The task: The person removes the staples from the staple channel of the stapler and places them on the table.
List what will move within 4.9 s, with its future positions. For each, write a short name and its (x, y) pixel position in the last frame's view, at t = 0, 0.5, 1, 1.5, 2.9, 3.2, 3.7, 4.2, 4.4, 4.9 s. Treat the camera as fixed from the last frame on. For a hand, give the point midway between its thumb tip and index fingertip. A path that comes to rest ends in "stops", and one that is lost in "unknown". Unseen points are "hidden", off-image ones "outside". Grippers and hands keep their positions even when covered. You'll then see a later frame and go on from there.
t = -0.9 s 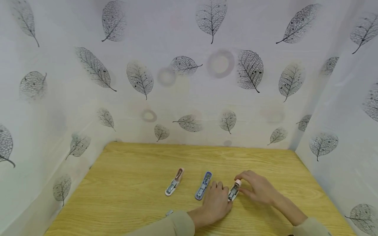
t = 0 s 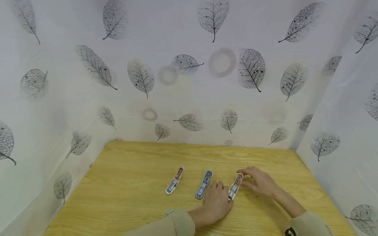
small strip of silver staples: hidden hidden hidden hidden hidden hidden (242, 194) (245, 201) (242, 204) (240, 205)
right hand: (239, 178) (240, 178) (244, 177) (242, 183) (232, 194) (233, 195) (243, 194) (247, 201) (244, 203) (240, 205)

